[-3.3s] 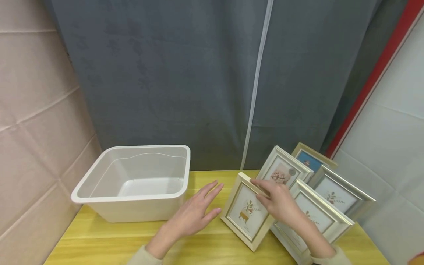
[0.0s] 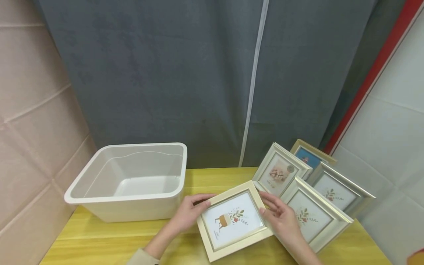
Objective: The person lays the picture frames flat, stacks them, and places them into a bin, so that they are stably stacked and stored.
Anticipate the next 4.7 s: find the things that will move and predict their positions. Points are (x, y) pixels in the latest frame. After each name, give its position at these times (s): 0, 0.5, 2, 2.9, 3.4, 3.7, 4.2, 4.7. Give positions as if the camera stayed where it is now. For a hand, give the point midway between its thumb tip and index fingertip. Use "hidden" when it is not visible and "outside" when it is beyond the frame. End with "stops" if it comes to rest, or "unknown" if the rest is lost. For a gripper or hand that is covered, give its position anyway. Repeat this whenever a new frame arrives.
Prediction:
light wooden picture frame with deer print: (234, 219) (228, 225) (226, 235) stops
left hand: (213, 201) (211, 203) (210, 213) (211, 214) (207, 214) stops
right hand: (260, 202) (257, 215) (256, 238) (255, 235) (255, 236) (255, 236) (254, 230) (283, 204)

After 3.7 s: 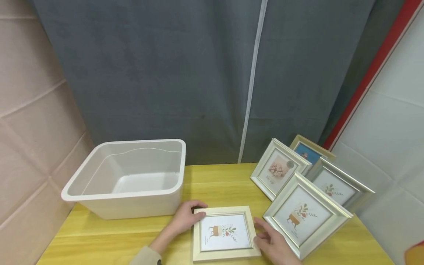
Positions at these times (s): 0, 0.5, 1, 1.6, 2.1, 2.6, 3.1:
right hand: (254, 231) (253, 225) (283, 200) (326, 185) (319, 196) stops

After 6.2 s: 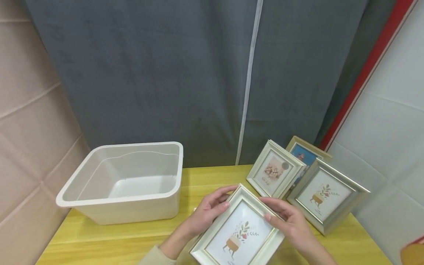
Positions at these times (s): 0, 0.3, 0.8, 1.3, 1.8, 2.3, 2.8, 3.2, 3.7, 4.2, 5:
white picture frame with deer print: (239, 236) (239, 236) (240, 236) (241, 236) (243, 233) (244, 230) (245, 225) (245, 222) (244, 221) (240, 223) (233, 226)
left hand: (234, 197) (236, 198) (237, 200) (237, 199) (235, 201) (231, 207) (225, 209) (221, 208) (218, 207) (216, 208) (210, 204)
right hand: (263, 209) (265, 209) (265, 210) (266, 209) (269, 207) (272, 206) (274, 205) (276, 205) (275, 206) (272, 212) (265, 222)

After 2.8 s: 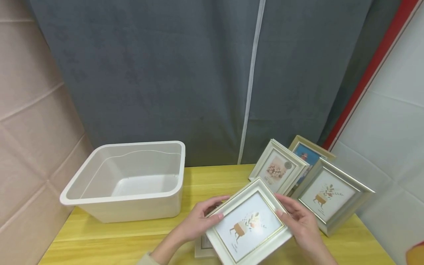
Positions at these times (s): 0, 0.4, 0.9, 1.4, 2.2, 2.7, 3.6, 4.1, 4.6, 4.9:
white picture frame with deer print: (247, 225) (248, 222) (246, 220) (242, 223) (235, 226) (228, 225) (228, 224) (228, 227) stops
left hand: (227, 208) (224, 207) (220, 206) (218, 207) (212, 203) (208, 203) (209, 204) stops
right hand: (277, 204) (278, 204) (278, 205) (275, 212) (267, 222) (259, 226) (259, 232) stops

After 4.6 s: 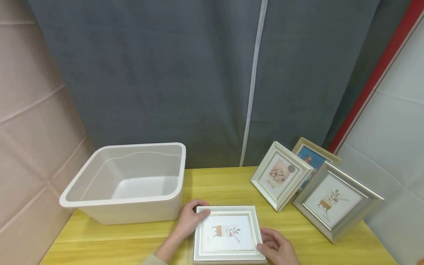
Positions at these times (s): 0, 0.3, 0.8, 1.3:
right hand: (260, 240) (262, 238) (283, 204) (298, 175)

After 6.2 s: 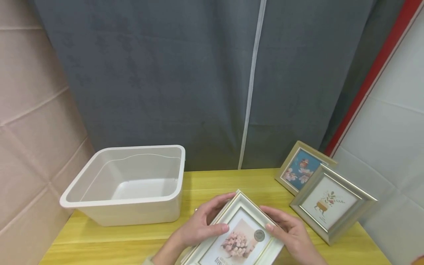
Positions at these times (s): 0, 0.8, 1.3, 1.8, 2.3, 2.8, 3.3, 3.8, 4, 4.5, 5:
white picture frame with pink flower print: (235, 245) (237, 239) (241, 236) (242, 236) (243, 236) (244, 236) (245, 231) (240, 231) (239, 232) (237, 230) (231, 230)
left hand: (232, 213) (227, 216) (224, 219) (223, 220) (224, 221) (225, 222) (219, 218) (214, 213) (215, 212) (212, 208) (209, 206)
right hand: (265, 218) (268, 215) (271, 215) (271, 216) (273, 218) (274, 217) (278, 217) (273, 225) (273, 227) (271, 228) (265, 231)

